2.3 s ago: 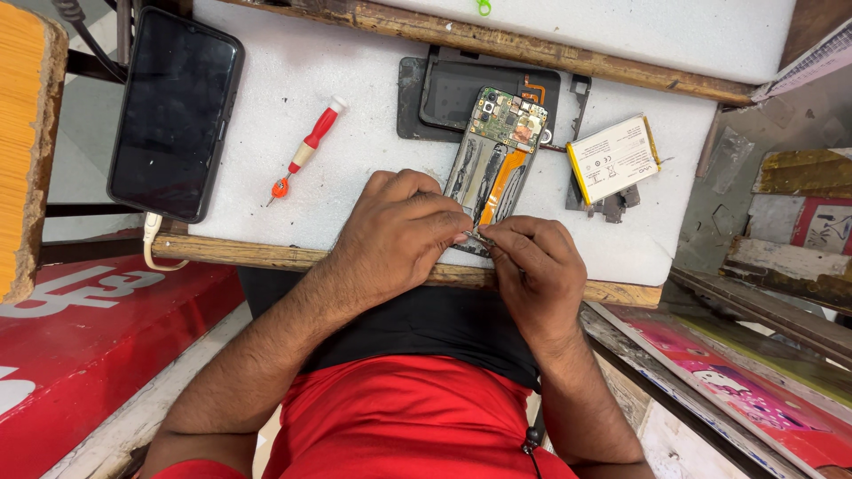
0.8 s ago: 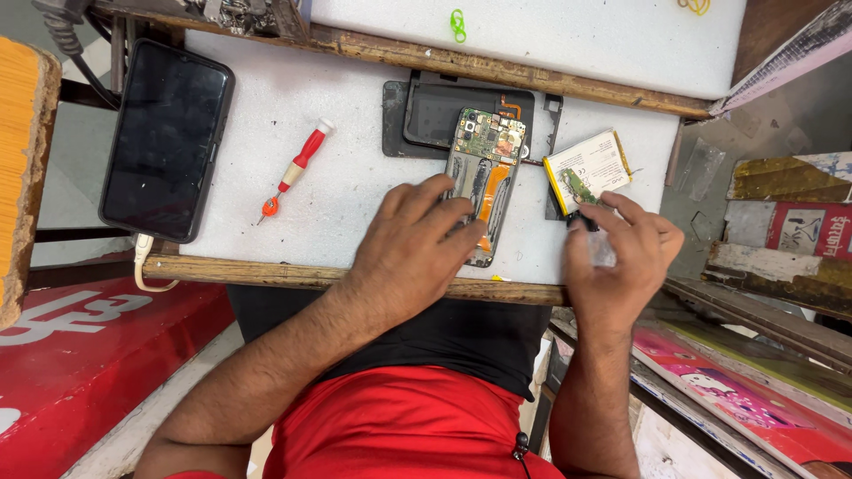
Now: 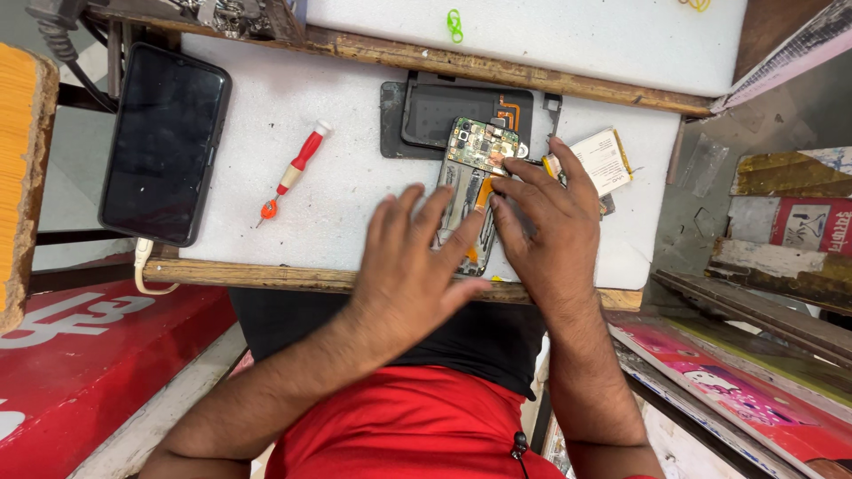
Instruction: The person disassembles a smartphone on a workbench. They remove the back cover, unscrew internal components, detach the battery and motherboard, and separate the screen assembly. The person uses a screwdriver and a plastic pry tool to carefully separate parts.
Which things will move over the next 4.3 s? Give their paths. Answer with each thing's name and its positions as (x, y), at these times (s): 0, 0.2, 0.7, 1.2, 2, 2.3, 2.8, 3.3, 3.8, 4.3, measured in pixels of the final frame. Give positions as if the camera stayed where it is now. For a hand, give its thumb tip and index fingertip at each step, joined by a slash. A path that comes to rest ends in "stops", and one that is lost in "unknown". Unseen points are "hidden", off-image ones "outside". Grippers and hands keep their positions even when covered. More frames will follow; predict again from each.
opened smartphone frame: (473, 194) (468, 193) (419, 207) (402, 201) stops
green motherboard: (483, 145) (482, 148) (460, 203) stops
orange flex cable: (481, 206) (483, 203) (424, 228) (407, 220) (432, 224) (418, 218) (416, 218) (429, 222) (506, 179) (581, 137)
left hand: (485, 290)/(479, 214) (487, 277)/(493, 209) (367, 266)/(410, 221) (379, 246)/(377, 198) (428, 218)/(432, 190) (434, 221)/(435, 189) (433, 222)/(438, 197) (445, 226)/(443, 214) (478, 271)/(478, 251) (378, 211)/(376, 188)
right hand: (496, 202)/(499, 182) (508, 200)/(502, 175) (484, 226)/(475, 209) (459, 240)/(454, 223) (457, 261)/(447, 221) (458, 262)/(448, 224) (456, 265)/(451, 224) (459, 265)/(454, 228) (495, 269)/(499, 258) (620, 183)/(635, 166)

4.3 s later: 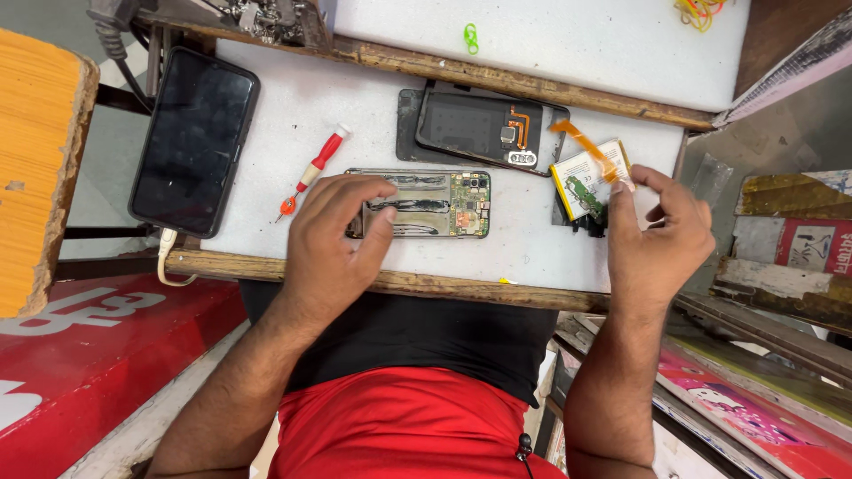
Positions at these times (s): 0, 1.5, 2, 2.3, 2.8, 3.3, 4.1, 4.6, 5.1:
thin antenna wire: hidden (458, 261) (514, 253) (600, 214) (595, 158) stops
left hand: (390, 213)/(389, 191) (424, 263)/(428, 250) (461, 246)/(457, 234) (451, 227)/(448, 218) (408, 225)/(407, 208) (435, 251)/(439, 215) (439, 263)/(440, 219) (453, 269)/(446, 226) (471, 270)/(473, 216)
right hand: (625, 192)/(639, 175) (468, 243)/(470, 231) (555, 249)/(551, 238) (606, 225)/(607, 204) (631, 228)/(654, 180) (490, 253)/(491, 218) stops

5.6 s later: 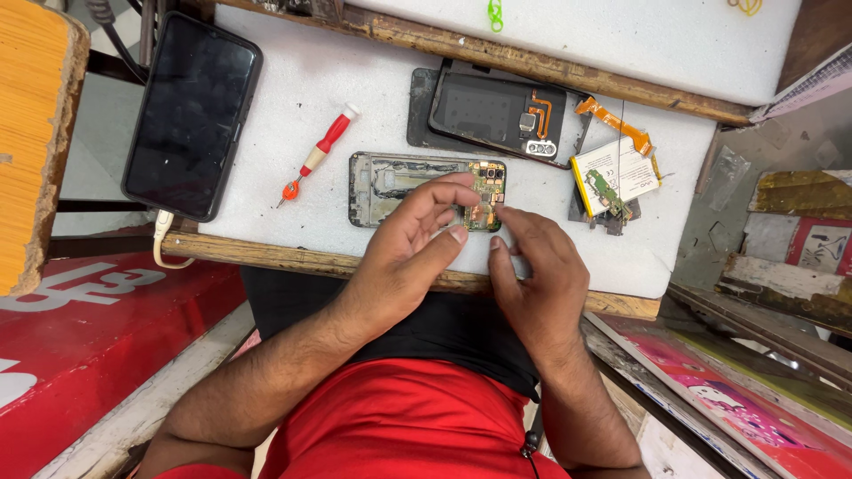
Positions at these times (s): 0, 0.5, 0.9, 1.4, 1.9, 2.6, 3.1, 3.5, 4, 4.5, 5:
green motherboard: (486, 194) (484, 194) (578, 231) (602, 233) (601, 225) (600, 236) (600, 229) (596, 236) (594, 235) (610, 235) (613, 232)
left hand: (458, 236)/(475, 200) (479, 201)/(481, 143) (560, 226)/(570, 197) (560, 228)/(584, 208) (558, 212)/(574, 190) (577, 233)/(589, 216) (574, 218)/(593, 199) (580, 230)/(591, 213) (575, 223)/(584, 205) (595, 234)/(601, 214) (593, 241)/(605, 217)
right hand: (498, 241)/(502, 208) (496, 244)/(497, 217) (586, 247)/(607, 215) (605, 237)/(617, 212) (612, 233)/(625, 208) (603, 238)/(627, 205) (610, 236)/(634, 206) (597, 238)/(628, 206) (589, 241)/(634, 203) (599, 243)/(645, 213) (600, 242)/(653, 219)

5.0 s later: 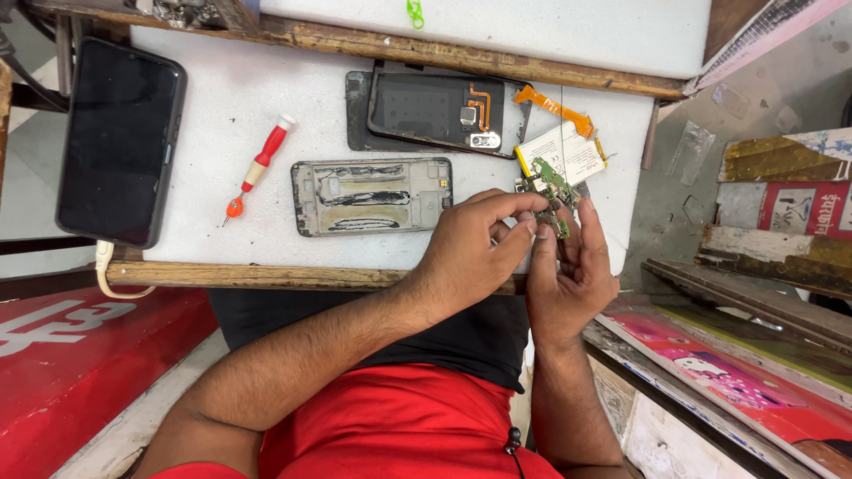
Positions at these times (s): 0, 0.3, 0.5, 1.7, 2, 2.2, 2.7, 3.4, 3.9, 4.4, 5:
opened smartphone frame: (371, 196) (371, 196) (371, 196) (371, 196) (364, 204) (327, 184) (260, 134) (283, 150) stops
green motherboard: (554, 217) (559, 219) (554, 223) (562, 214) (557, 217) (552, 218) (546, 220) (414, 263) (428, 283) (452, 250) (461, 242)
left hand: (532, 227)/(543, 203) (536, 236)/(545, 205) (537, 225)/(538, 210) (466, 225)/(495, 185) (361, 255)/(365, 185) (324, 237)/(303, 173) (312, 186)/(243, 130) (398, 291)/(399, 263) (404, 315)/(405, 294) (421, 276)/(429, 228) (404, 14)/outside
right hand: (546, 228)/(589, 200) (550, 229)/(591, 199) (548, 229)/(590, 197) (583, 230)/(621, 194) (584, 230)/(611, 192) (580, 230)/(606, 192) (577, 229)/(597, 195) (439, 266)/(432, 228) (474, 252)/(428, 218) (520, 229)/(448, 170) (532, 214)/(455, 188)

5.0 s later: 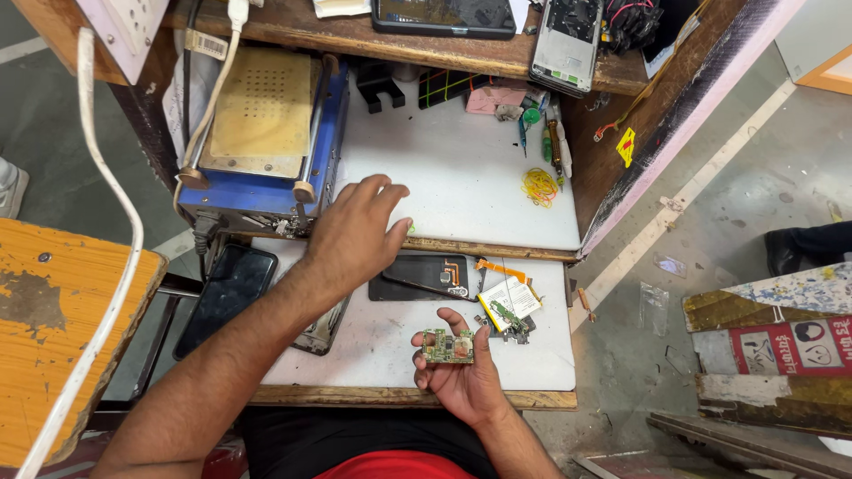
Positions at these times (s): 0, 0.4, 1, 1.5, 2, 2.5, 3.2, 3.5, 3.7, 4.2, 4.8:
green motherboard: (447, 347) (448, 349) (458, 346) (449, 352) (453, 350) (461, 343) (470, 332) (470, 333) (471, 332) (468, 333) (475, 329)
white toothbrush: hidden hidden hidden hidden hidden hidden hidden hidden (573, 145) (515, 195) (414, 283)
left hand: (406, 224)/(400, 186) (436, 119)/(428, 89) (439, 38)/(428, 33) (381, 143)/(403, 124) (474, 174)/(470, 157) (581, 157)/(578, 148) (549, 164)/(577, 156) (556, 161)/(575, 144) (551, 160)/(579, 140) (554, 160)/(569, 154) (357, 312)/(357, 301)
right hand: (490, 324)/(441, 312) (489, 325)/(441, 316) (495, 323)/(447, 311) (489, 327)/(440, 319) (494, 325)/(443, 317) (500, 320)/(455, 312) (498, 318)/(467, 292) (500, 316)/(468, 294) (502, 315)/(465, 300) (502, 314)/(464, 307) (489, 326)/(475, 299)

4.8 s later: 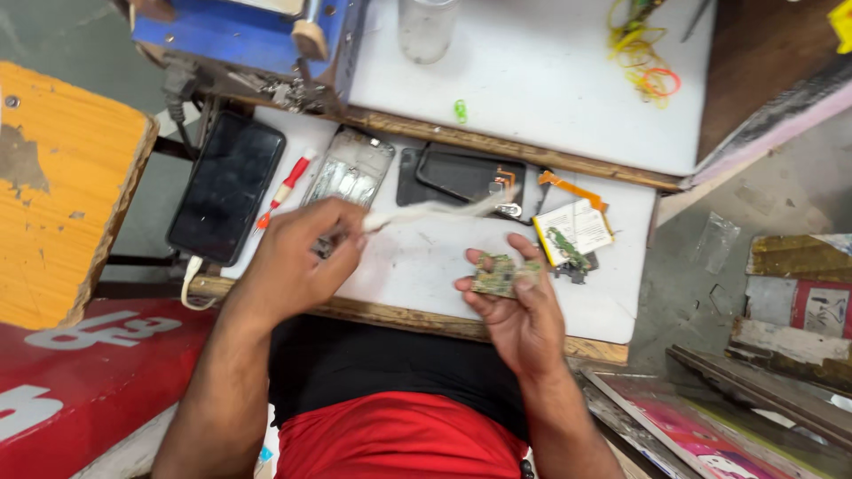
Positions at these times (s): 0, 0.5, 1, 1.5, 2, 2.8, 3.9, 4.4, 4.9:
green motherboard: (506, 275) (482, 281) (478, 278) (493, 272) (490, 272) (492, 273) (495, 270) (477, 265) (471, 271)
white toothbrush: (439, 210) (359, 210) (354, 202) stops
thin metal blade: hidden hidden hidden (433, 249) (430, 252) hidden hidden (360, 220) (360, 220)
left hand: (361, 239)/(362, 226) (357, 270)/(349, 246) (299, 85)/(268, 55) (448, 264)/(455, 245) (450, 263)/(455, 250) (448, 281)/(456, 256) (469, 267)/(468, 235) (416, 257)/(412, 239) (453, 259)/(450, 242)
right hand: (525, 277)/(513, 239) (482, 279)/(489, 262) (478, 274)/(469, 274) (485, 273)/(477, 262) (482, 271)/(476, 258) (485, 270)/(481, 261) (477, 273)/(483, 241) (470, 272)/(475, 242) (463, 275)/(473, 242)

